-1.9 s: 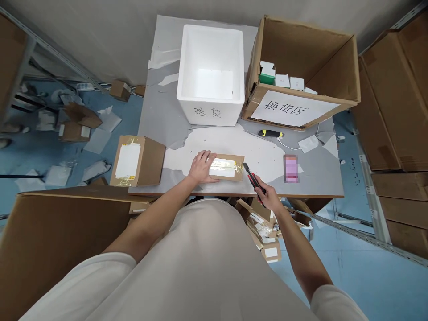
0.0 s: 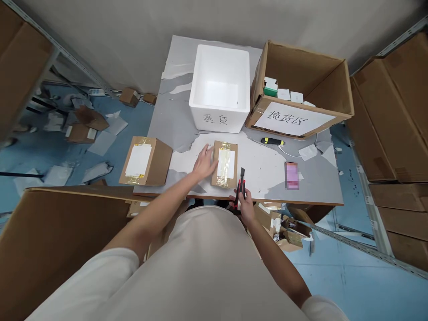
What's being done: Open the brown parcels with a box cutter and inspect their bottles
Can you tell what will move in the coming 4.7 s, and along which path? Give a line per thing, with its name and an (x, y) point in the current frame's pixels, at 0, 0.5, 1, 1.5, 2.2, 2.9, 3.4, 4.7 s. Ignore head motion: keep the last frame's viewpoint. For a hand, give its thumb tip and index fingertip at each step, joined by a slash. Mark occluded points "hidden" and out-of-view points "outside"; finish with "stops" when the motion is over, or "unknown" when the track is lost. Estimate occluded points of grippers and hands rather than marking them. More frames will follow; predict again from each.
red and black box cutter: (241, 187) (253, 172) (250, 175) (250, 177) (249, 185) (256, 189) (244, 173) (249, 169)
left hand: (218, 167)/(213, 154) (214, 168)/(201, 159) (215, 172)/(212, 152) (217, 178)/(214, 153) (217, 180)/(214, 155) (218, 181)/(215, 153) (203, 177)/(201, 169) (204, 171)/(201, 165)
right hand: (240, 190)/(241, 187) (251, 173)/(253, 172) (250, 178)/(252, 169) (250, 180)/(252, 170) (248, 193)/(249, 179) (256, 198)/(260, 185) (242, 177)/(244, 175) (247, 174)/(248, 171)

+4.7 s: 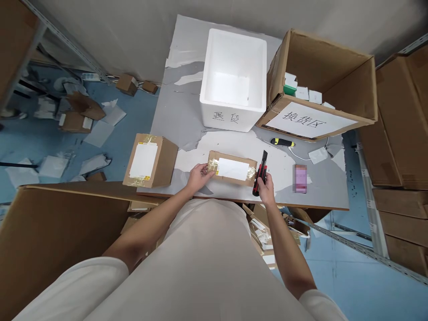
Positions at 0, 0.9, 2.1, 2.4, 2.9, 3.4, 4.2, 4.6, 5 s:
small brown cardboard parcel: (232, 169) (232, 162) (233, 164) (233, 163) (234, 165) (234, 163) (236, 156) (235, 162) (235, 163)
red and black box cutter: (261, 172) (232, 164) (267, 174) (280, 178) (265, 182) (268, 186) (263, 180) (250, 172) (246, 189)
left hand: (213, 172)/(210, 165) (221, 173)/(227, 170) (221, 173)/(224, 172) (222, 174)/(224, 172) (232, 179)/(234, 152) (231, 177)/(234, 152) (238, 168)/(227, 147) (222, 175)/(222, 160) (235, 153)/(234, 138)
right hand: (259, 178)/(260, 174) (235, 167)/(228, 158) (276, 178)/(264, 169) (287, 187)/(283, 174) (266, 187)/(267, 176) (272, 192)/(268, 179) (265, 181)/(263, 176) (251, 172)/(251, 169) (249, 187)/(247, 187)

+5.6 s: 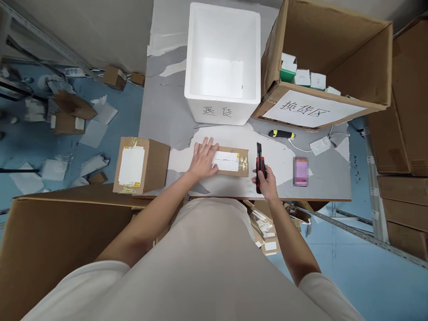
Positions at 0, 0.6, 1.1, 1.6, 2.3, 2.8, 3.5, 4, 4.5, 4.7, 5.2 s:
red and black box cutter: (259, 167) (256, 175) (256, 180) (255, 191) (262, 180) (251, 174) (252, 162) (252, 179) (256, 157) (255, 152) (227, 158)
left hand: (218, 166)/(217, 146) (225, 178)/(221, 148) (225, 177)/(221, 150) (225, 177)/(221, 150) (214, 173)/(201, 151) (206, 174)/(196, 154) (205, 160)/(204, 159) (204, 183)/(203, 173) (209, 165)/(203, 164) (212, 163)/(208, 154) (214, 170)/(218, 166)
right hand: (258, 170)/(260, 163) (258, 184)/(259, 170) (263, 189)/(258, 174) (261, 200)/(258, 185) (258, 186)/(259, 182) (245, 181)/(247, 176) (248, 166)/(250, 165) (247, 183)/(249, 180) (249, 162)/(254, 160) (249, 157)/(253, 154) (228, 161)/(229, 158)

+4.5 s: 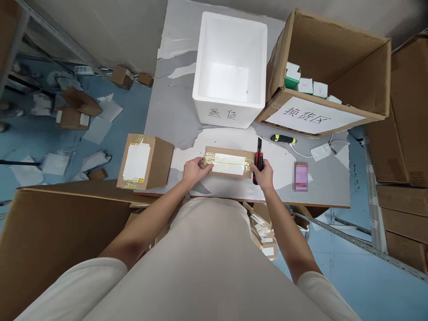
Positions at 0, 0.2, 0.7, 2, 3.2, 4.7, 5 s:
red and black box cutter: (258, 160) (257, 154) (229, 158) (262, 169) (260, 180) stops
left hand: (212, 165)/(206, 163) (215, 163)/(211, 154) (217, 170)/(221, 167) (219, 172)/(222, 165) (219, 183)/(223, 167) (226, 163)/(223, 165) (218, 167)/(214, 143)
right hand: (251, 164)/(256, 163) (252, 159)/(255, 157) (231, 161)/(232, 159) (259, 178)/(265, 170) (241, 133)/(242, 136) (241, 158)/(237, 159) (250, 164)/(254, 150)

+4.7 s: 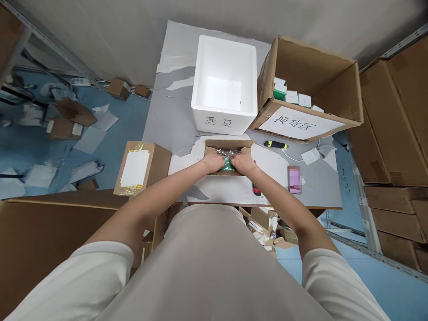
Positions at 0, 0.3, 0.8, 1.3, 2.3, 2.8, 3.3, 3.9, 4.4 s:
small brown cardboard parcel: (228, 160) (228, 162) (227, 163) (227, 165) (228, 160) (231, 147) (227, 146) stops
green and white product box: (228, 164) (228, 164) (228, 164) (227, 163) (243, 156) (243, 189) (234, 185) stops
left hand: (224, 168)/(221, 169) (216, 171)/(213, 148) (214, 174)/(201, 151) (213, 177)/(202, 149) (215, 172)/(208, 145) (218, 160)/(212, 138) (235, 199)/(228, 175) (236, 196)/(230, 178) (230, 197)/(230, 176)
right hand: (239, 162)/(235, 163) (247, 167)/(250, 154) (233, 172)/(235, 171) (216, 171)/(206, 164) (248, 167)/(245, 154) (249, 201)/(246, 190) (240, 198)/(237, 182) (239, 193)/(239, 188) (236, 195)/(238, 189)

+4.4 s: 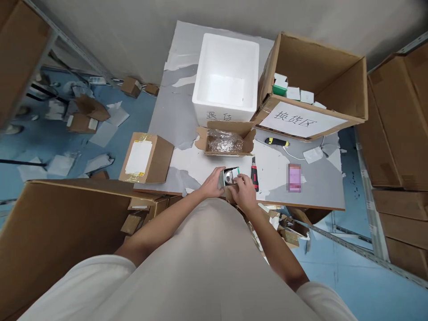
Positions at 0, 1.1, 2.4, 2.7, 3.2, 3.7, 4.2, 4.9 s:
green and white product box: (231, 178) (229, 178) (233, 181) (231, 181) (228, 180) (233, 193) stops
light blue bottle with metal cap: (230, 177) (228, 176) (238, 180) (237, 180) (245, 165) (236, 148) (238, 152) (239, 151)
left hand: (224, 189)/(225, 169) (228, 185)/(229, 168) (237, 188)/(238, 173) (233, 189)/(232, 172) (232, 194)/(225, 164) (229, 179)/(218, 153) (215, 177)/(227, 163) (213, 173)/(229, 166)
right hand: (230, 187)/(232, 182) (227, 181)/(230, 174) (239, 185)/(239, 176) (239, 187)/(238, 177) (262, 170)/(259, 152) (255, 125)/(256, 116) (258, 124)/(261, 117) (255, 124)/(256, 117)

